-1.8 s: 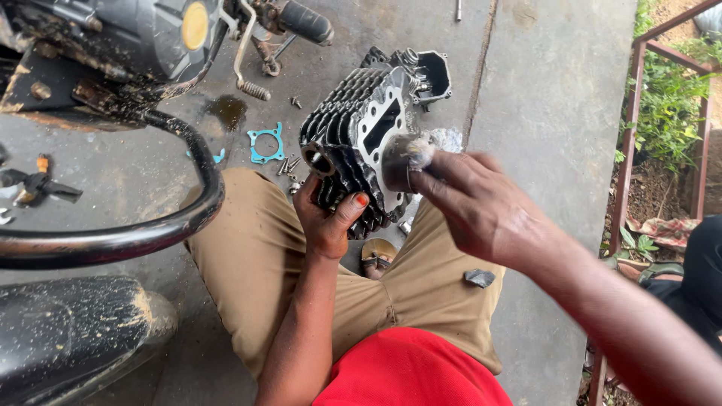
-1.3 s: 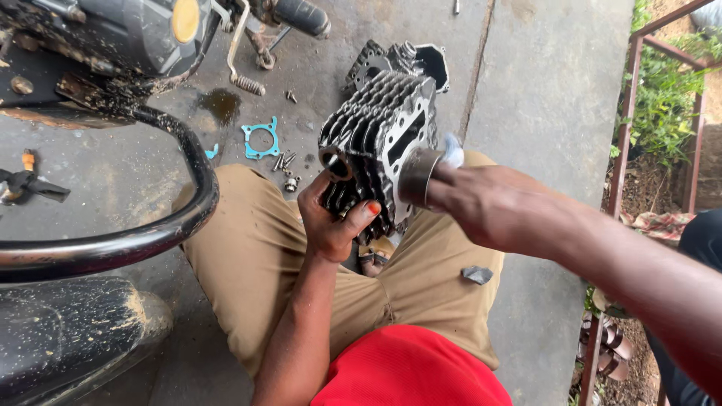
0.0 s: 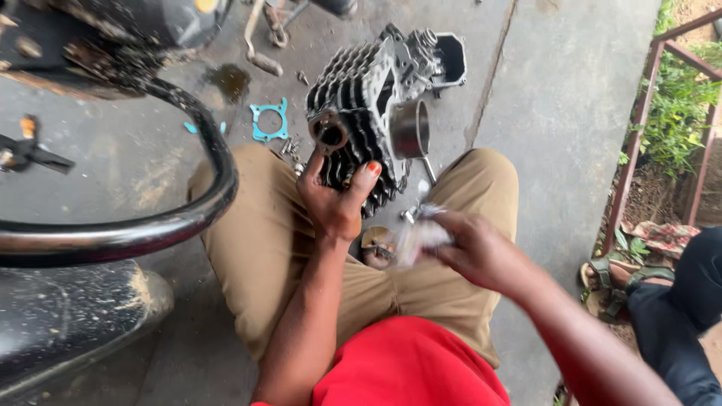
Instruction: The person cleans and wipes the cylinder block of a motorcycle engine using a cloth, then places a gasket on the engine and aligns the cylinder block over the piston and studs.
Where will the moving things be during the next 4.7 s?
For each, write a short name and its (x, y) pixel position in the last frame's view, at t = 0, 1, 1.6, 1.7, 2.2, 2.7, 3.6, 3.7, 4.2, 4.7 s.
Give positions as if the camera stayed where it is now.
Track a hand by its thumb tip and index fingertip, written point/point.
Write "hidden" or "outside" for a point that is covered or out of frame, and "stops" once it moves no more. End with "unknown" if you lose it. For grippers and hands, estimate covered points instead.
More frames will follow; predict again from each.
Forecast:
finned engine cylinder block: (361, 126) (386, 147) (364, 121) (358, 112) (352, 131) (393, 128) (356, 121) (359, 124) (355, 127) (381, 132)
crumpled whitish cleaning rag: (417, 237) (553, 69) (449, 147) (366, 202) (436, 159) (415, 277) (365, 273) (388, 265) (641, 213) (454, 275)
left hand: (368, 169)/(354, 139) (354, 196)/(351, 157) (351, 169)/(343, 138) (348, 164)/(338, 135) (341, 164)/(326, 131) (375, 164)/(379, 147) (344, 137)/(335, 116) (345, 138)/(335, 114) (339, 140)/(330, 117) (348, 132)/(342, 107)
right hand: (425, 280)/(410, 251) (550, 77)/(527, 61) (413, 197)/(423, 188) (375, 242)/(369, 224) (448, 186)/(448, 160) (436, 287)/(423, 253) (416, 303)/(392, 297) (405, 238)/(406, 233) (627, 256)/(621, 224) (488, 323)/(483, 278)

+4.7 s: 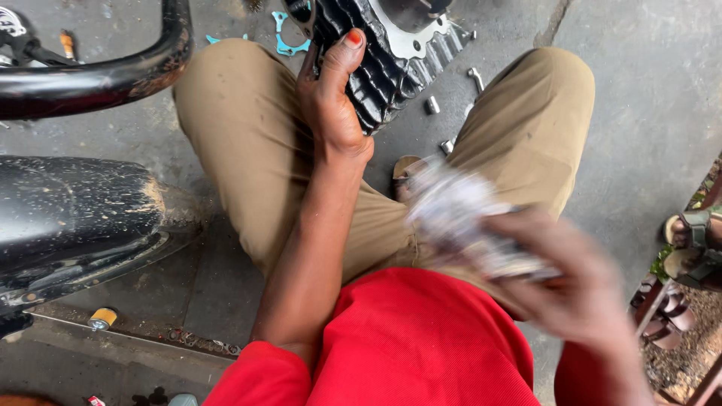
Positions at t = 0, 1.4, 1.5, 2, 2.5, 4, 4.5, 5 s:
finned engine cylinder block: (389, 45) outside outside outside (406, 6) (420, 16) (409, 5) (411, 6)
crumpled whitish cleaning rag: (463, 220) (293, 155) (468, 83) (520, 24) outside hidden (563, 7) (543, 21)
left hand: (347, 43)/(344, 13) outside outside/(390, 2) outside (411, 25)/(391, 8) (370, 5)/outside (377, 10)/outside (389, 25)/outside
right hand: (495, 274)/(494, 225) (356, 189)/(321, 170) (478, 109)/(460, 91) (556, 27)/outside (458, 1)/outside (416, 69)/(400, 64) (559, 42)/(577, 38) (409, 100)/(437, 50)

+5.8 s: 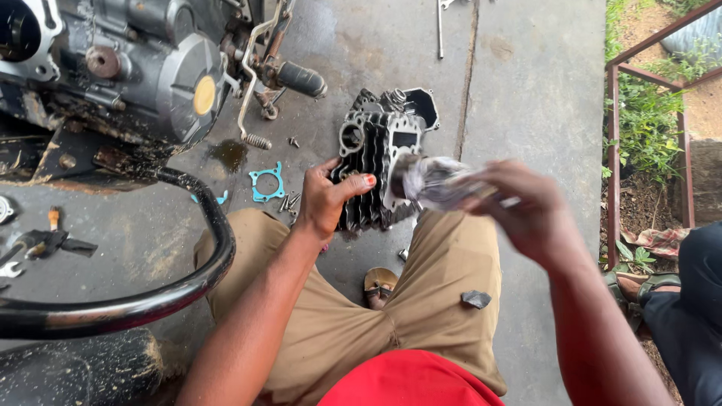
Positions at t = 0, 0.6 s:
crumpled whitish cleaning rag: (434, 183) (440, 214)
left hand: (364, 182)/(371, 174) (338, 167)/(362, 150)
right hand: (472, 207)/(470, 183) (458, 185)/(416, 182)

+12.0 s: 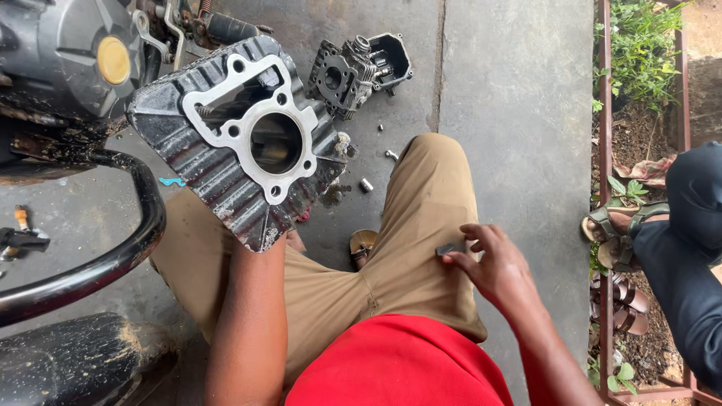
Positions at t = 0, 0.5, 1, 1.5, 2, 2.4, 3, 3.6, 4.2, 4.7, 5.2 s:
finned engine cylinder block: hidden hidden (322, 106) (361, 134) (351, 148) (351, 148) (339, 151) (335, 168) (331, 172) (323, 154) (338, 146)
crumpled whitish cleaning rag: hidden hidden (227, 137) (270, 156) (241, 134) (258, 149) (221, 134) (233, 150) (230, 160) (248, 151) (268, 141)
right hand: (449, 254)/(466, 229) (426, 133)/(422, 137) (329, 183)/(345, 133) (400, 162)/(373, 144) (390, 173)/(370, 147) (387, 170)/(372, 146) (377, 170)/(360, 144) (369, 185)/(355, 164) (362, 187)/(350, 168) (348, 179)/(341, 165) (363, 165)/(363, 143)

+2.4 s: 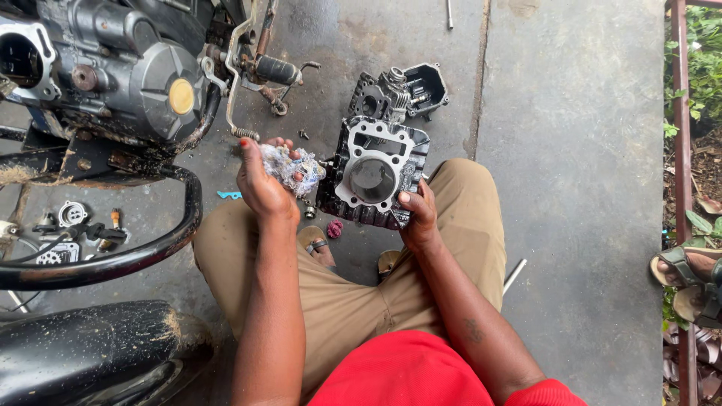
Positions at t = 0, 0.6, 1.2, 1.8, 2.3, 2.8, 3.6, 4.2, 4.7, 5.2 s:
finned engine cylinder block: (375, 173) (363, 175) (360, 190) (356, 193) (350, 177) (365, 170) (319, 109) (288, 101) (285, 91) (294, 97)
crumpled whitish cleaning rag: (291, 169) (262, 155) (271, 170) (268, 178) (283, 171) (301, 163) (274, 157) (243, 142) (214, 128) (215, 114)
small dark grey piece of sandpaper: hidden hidden hidden hidden hidden hidden hidden hidden (376, 107) (333, 82)
left hand: (235, 142)/(273, 140) (285, 157)/(265, 134) (284, 152)/(268, 133) (271, 143)/(260, 128) unknown
right hand: (406, 194)/(395, 171) (397, 194)/(384, 169) (390, 208)/(379, 187) (383, 209)/(375, 190) (371, 200)/(366, 187) (386, 188)/(389, 168) (355, 130)/(344, 107) (314, 123)/(310, 105) (375, 118)/(379, 97) (338, 83)/(340, 75)

